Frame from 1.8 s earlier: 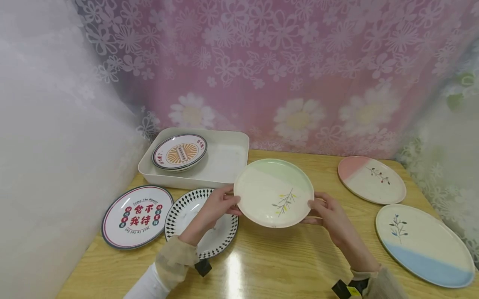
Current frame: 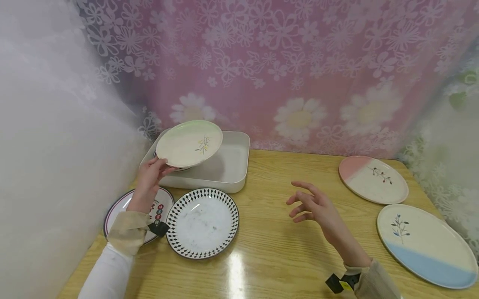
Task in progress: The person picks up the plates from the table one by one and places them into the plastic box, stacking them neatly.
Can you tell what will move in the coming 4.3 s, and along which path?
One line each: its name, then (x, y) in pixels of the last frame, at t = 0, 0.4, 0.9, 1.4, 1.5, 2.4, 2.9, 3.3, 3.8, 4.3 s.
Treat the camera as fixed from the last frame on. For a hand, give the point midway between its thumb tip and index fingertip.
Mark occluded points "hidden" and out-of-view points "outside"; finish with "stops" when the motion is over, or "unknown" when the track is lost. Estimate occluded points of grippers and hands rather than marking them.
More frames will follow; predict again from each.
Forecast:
green and cream plate: (189, 144) (179, 148) stops
left hand: (173, 158) (166, 161) (166, 162) (167, 162) (167, 162) (172, 164) (171, 163) (168, 161) (167, 157) (187, 164)

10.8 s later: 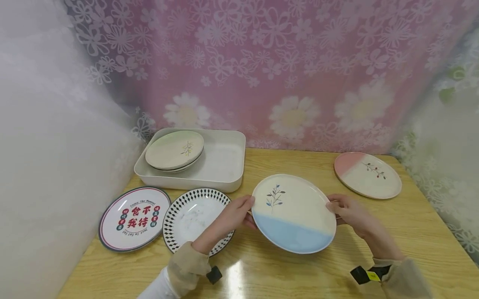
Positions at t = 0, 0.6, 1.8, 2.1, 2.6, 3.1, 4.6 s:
blue and cream plate: (293, 213) (281, 212) (255, 185) (233, 165) (193, 149) (176, 150) (172, 148)
left hand: (263, 199) (252, 202) (225, 182) (206, 171) (175, 161) (163, 161) (162, 158)
right hand: (330, 201) (316, 199) (308, 189) (308, 191) (308, 195) (309, 197) (307, 201)

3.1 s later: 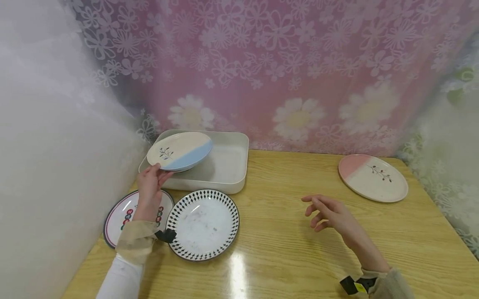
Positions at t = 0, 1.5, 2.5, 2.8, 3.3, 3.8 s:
left hand: (167, 162) (166, 159) (168, 161) (168, 160) (165, 156) (205, 168)
right hand: (312, 199) (310, 203) (309, 205) (310, 205) (312, 204) (324, 198)

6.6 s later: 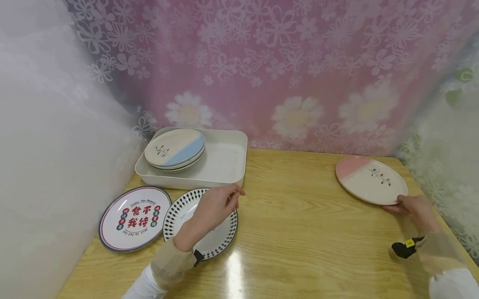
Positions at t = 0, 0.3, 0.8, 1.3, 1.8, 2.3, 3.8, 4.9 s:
pink and cream plate: (371, 181) (369, 183) (361, 178) (333, 169) (303, 176) (282, 192) (244, 172) (177, 140)
left hand: (246, 193) (246, 195) (246, 195) (250, 196) (252, 188) (253, 188) (217, 174) (163, 153)
right hand: (397, 200) (397, 202) (383, 193) (370, 180) (344, 180) (323, 192) (301, 186) (304, 191)

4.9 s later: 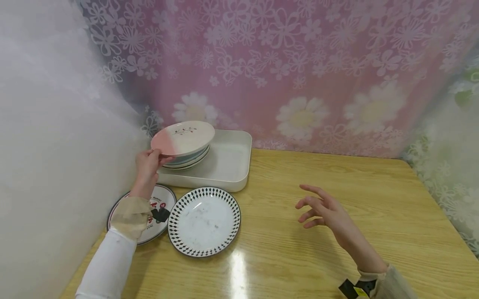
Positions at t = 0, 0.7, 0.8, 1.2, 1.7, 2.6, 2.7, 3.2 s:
left hand: (169, 151) (166, 156) (166, 156) (166, 154) (166, 156) (163, 148) (166, 146) (187, 146)
right hand: (306, 191) (311, 193) (311, 193) (309, 194) (308, 195) (305, 199) (304, 199) (276, 198)

